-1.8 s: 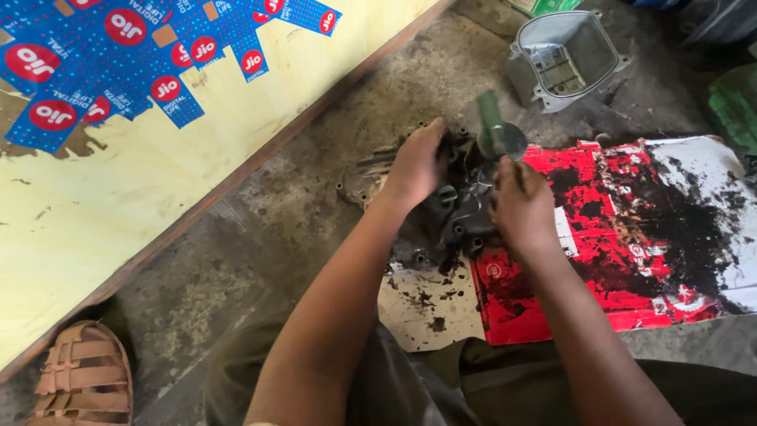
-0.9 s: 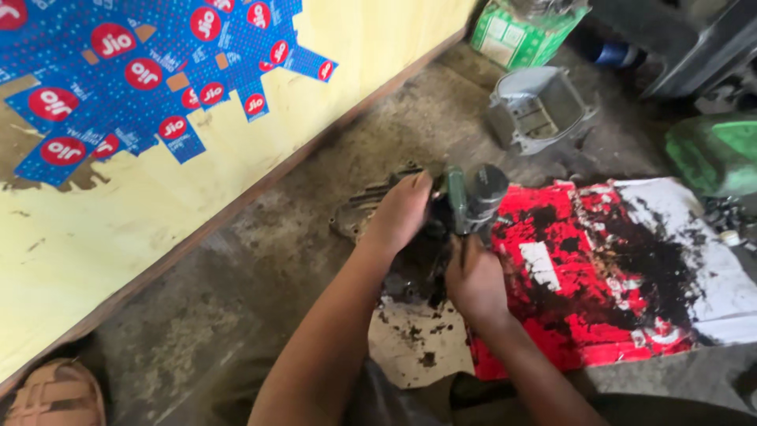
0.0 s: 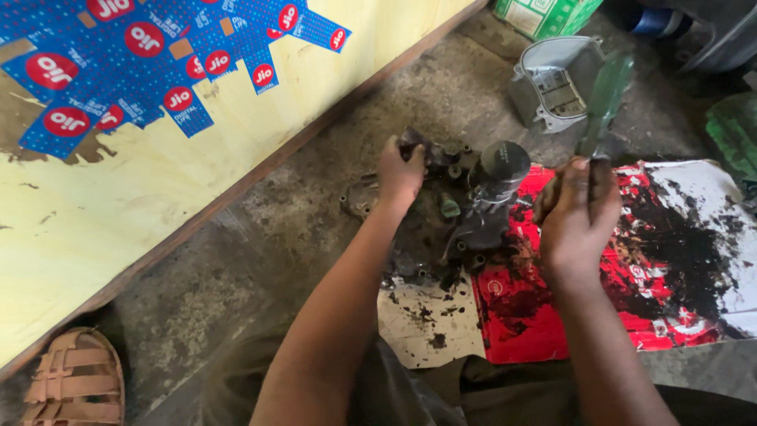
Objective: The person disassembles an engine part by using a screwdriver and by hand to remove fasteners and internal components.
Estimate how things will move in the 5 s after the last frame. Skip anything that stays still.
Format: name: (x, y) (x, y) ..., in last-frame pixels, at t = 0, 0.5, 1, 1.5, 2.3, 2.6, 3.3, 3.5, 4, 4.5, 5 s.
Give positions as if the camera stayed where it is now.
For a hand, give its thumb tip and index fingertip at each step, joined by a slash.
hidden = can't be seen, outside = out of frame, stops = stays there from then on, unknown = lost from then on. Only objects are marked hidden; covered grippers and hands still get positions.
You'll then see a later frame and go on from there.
green-handled screwdriver: (590, 149) (576, 145) (549, 151) (519, 121) (396, 101) (385, 103) (403, 99) (393, 108) (426, 141) (456, 103) (484, 133)
small flat metal block: (410, 142) (413, 148) (412, 158) (407, 153) hidden hidden hidden hidden hidden hidden (412, 153)
left hand: (422, 147)/(411, 143) (426, 152)/(411, 139) (425, 160)/(422, 162) (424, 158)/(414, 155) (423, 161)/(398, 154) (424, 160)/(408, 151) (428, 156)/(402, 153) (429, 157)/(400, 156) (432, 158)/(405, 156) (425, 152)/(390, 151) (427, 155)/(414, 152)
right hand: (580, 160)/(565, 175) (563, 162)/(558, 174) (545, 168)/(537, 181) (517, 141)/(515, 149) (401, 107)/(418, 105) (404, 114)/(423, 111) (413, 98)/(436, 94) (400, 107)/(424, 103) (430, 127)/(442, 119) (470, 102)/(486, 106) (499, 140)/(518, 139)

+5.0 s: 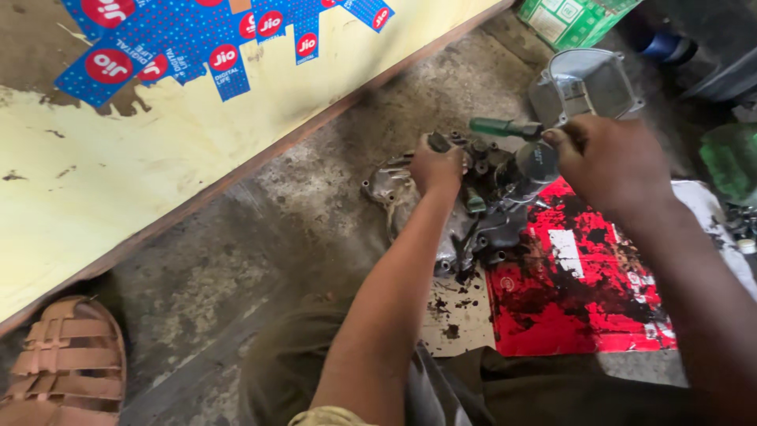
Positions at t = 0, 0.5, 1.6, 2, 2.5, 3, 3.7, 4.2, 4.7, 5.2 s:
green-handled screwdriver: (530, 130) (476, 109) (474, 113) (662, 174) outside (654, 227) (741, 264) (665, 231) (648, 234) (618, 278)
small flat metal block: (439, 143) (427, 147) (443, 140) (449, 138) (458, 122) (536, 144) (555, 124) (555, 147) hidden hidden
left hand: (455, 146)/(442, 142) (449, 144)/(433, 140) (462, 145)/(422, 138) (470, 141)/(446, 130) (476, 137)/(458, 119) (535, 158)/(534, 135) (551, 136)/(545, 128) (558, 154)/(560, 137) (538, 170)/(542, 156) (520, 201)/(534, 191)
right hand: (546, 139)/(563, 140) (485, 116)/(506, 117) (484, 127)/(496, 120) (651, 211)/(650, 227) outside/(735, 290) (650, 232)/(634, 229) (689, 269)/(697, 256) (636, 228)/(631, 247) (623, 229)/(617, 240) (598, 270)/(613, 259)

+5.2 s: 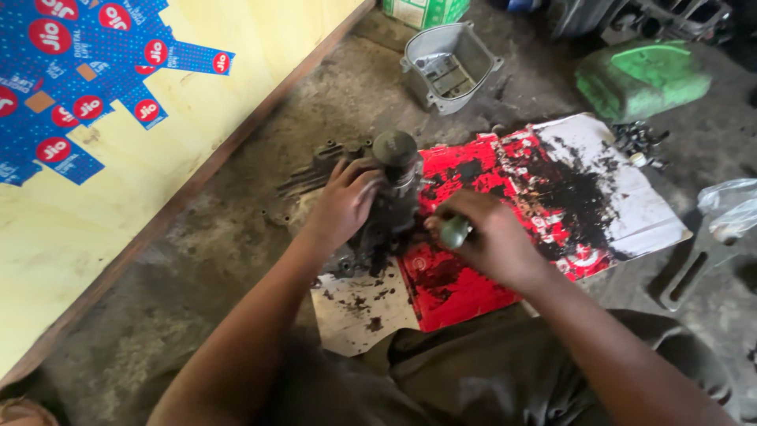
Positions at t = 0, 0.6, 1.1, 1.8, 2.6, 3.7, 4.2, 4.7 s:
green-handled screwdriver: (450, 232) (428, 221) (416, 213) (413, 210) (422, 205) (424, 203) (427, 201) (421, 206)
left hand: (376, 188)/(382, 176) (361, 201)/(376, 168) (363, 194)/(378, 170) (366, 193)/(379, 171) (370, 188)/(382, 169) (340, 153)/(339, 153) (346, 170)/(341, 169) (336, 157)/(330, 152)
right hand: (433, 230)/(440, 217) (420, 236)/(421, 204) (414, 224)/(424, 198) (409, 223)/(411, 190) (413, 218)/(422, 196) (413, 221)/(419, 207) (415, 219)/(424, 206) (412, 223)/(419, 210)

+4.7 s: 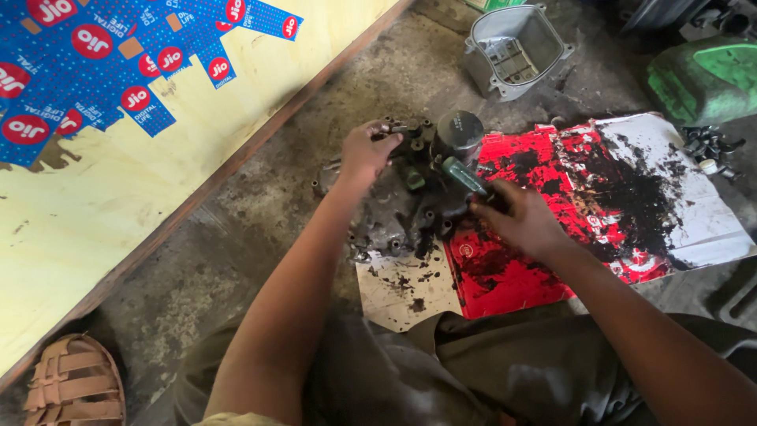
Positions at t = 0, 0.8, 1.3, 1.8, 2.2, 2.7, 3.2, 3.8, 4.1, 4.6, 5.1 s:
green-handled screwdriver: (486, 194) (470, 207) (474, 214) (470, 238) (491, 219) (488, 200) (496, 191) (485, 203) (482, 210) (483, 207) (478, 218)
small flat metal block: (395, 130) (386, 138) (389, 140) (406, 138) (418, 135) (426, 140) (431, 161) (450, 197) (432, 206) (398, 222) hidden
left hand: (399, 136)/(393, 131) (379, 138)/(375, 147) (383, 135)/(377, 142) (404, 133)/(389, 136) (415, 127)/(406, 136) (421, 136)/(415, 132) (424, 163)/(415, 151) (441, 200)/(435, 174) (449, 213)/(463, 181) (402, 232)/(393, 217) (373, 249)/(378, 239)
right hand: (476, 211)/(482, 199) (468, 225)/(471, 210) (466, 229)/(472, 211) (461, 249)/(471, 237) (481, 232)/(492, 220) (490, 208)/(501, 209) (486, 206)/(487, 212) (485, 222)/(487, 223) (480, 221)/(477, 220) (485, 224)/(484, 225) (481, 236)/(479, 227)

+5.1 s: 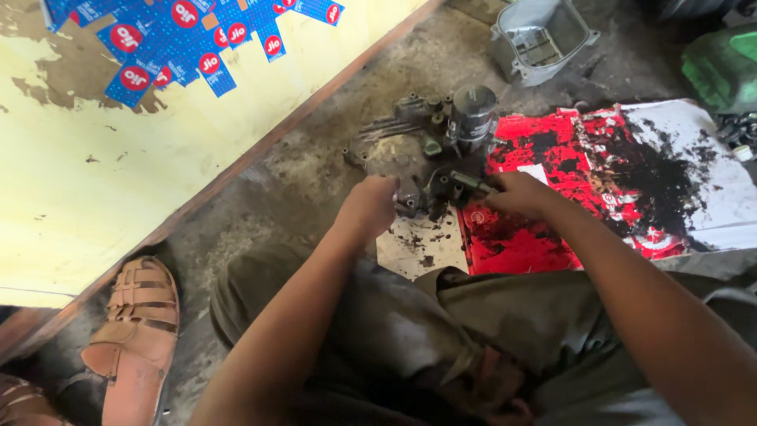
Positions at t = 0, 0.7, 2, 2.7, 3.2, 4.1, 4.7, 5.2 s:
green-handled screwdriver: (486, 187) (487, 192) (490, 195) (416, 212) (429, 205) (475, 173) (489, 164) hidden
small flat metal block: hidden hidden hidden hidden hidden (404, 179) (404, 170) (431, 131)
left hand: (387, 200)/(392, 193) (385, 203)/(389, 180) (393, 198)/(395, 192) (406, 200)/(400, 191) (404, 199)/(400, 192) (408, 192)/(404, 178) (412, 181)/(403, 162) (434, 136)/(432, 126)
right hand: (487, 202)/(487, 197) (485, 207)/(488, 196) (485, 207)/(497, 202) (415, 218)/(431, 196) (434, 226)/(441, 223) (477, 184)/(472, 194) (499, 176)/(485, 185) (728, 174)/(712, 181)

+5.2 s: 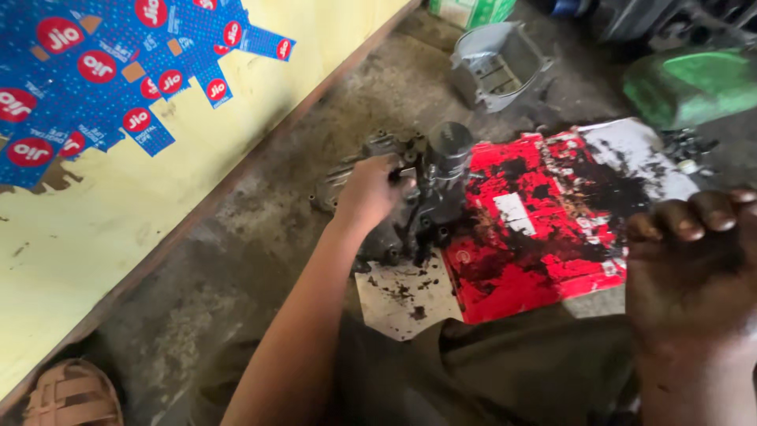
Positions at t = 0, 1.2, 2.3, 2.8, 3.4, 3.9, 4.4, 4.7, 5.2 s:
green-handled screwdriver: hidden (458, 228) (491, 213) (467, 223) (626, 197) (508, 206) (447, 208) (441, 226) (445, 217)
small flat metal block: (406, 175) (405, 195) (404, 184) (426, 187) (394, 140) (392, 146) (379, 144) (374, 150) (355, 146)
left hand: (410, 181)/(406, 169) (421, 208)/(410, 194) (420, 187)/(405, 181) (427, 197)/(418, 182) (401, 152)/(392, 145) (397, 155)/(386, 144) (384, 154)/(370, 143) (378, 159)/(370, 146) (363, 157)/(352, 148)
right hand: (746, 225)/(734, 235) (447, 250)/(445, 246) (480, 227)/(476, 230) (462, 234)/(461, 245) (600, 188)/(642, 164) (489, 211)/(484, 202) (458, 225)/(452, 208) (446, 244)/(455, 223) (446, 230)/(446, 208)

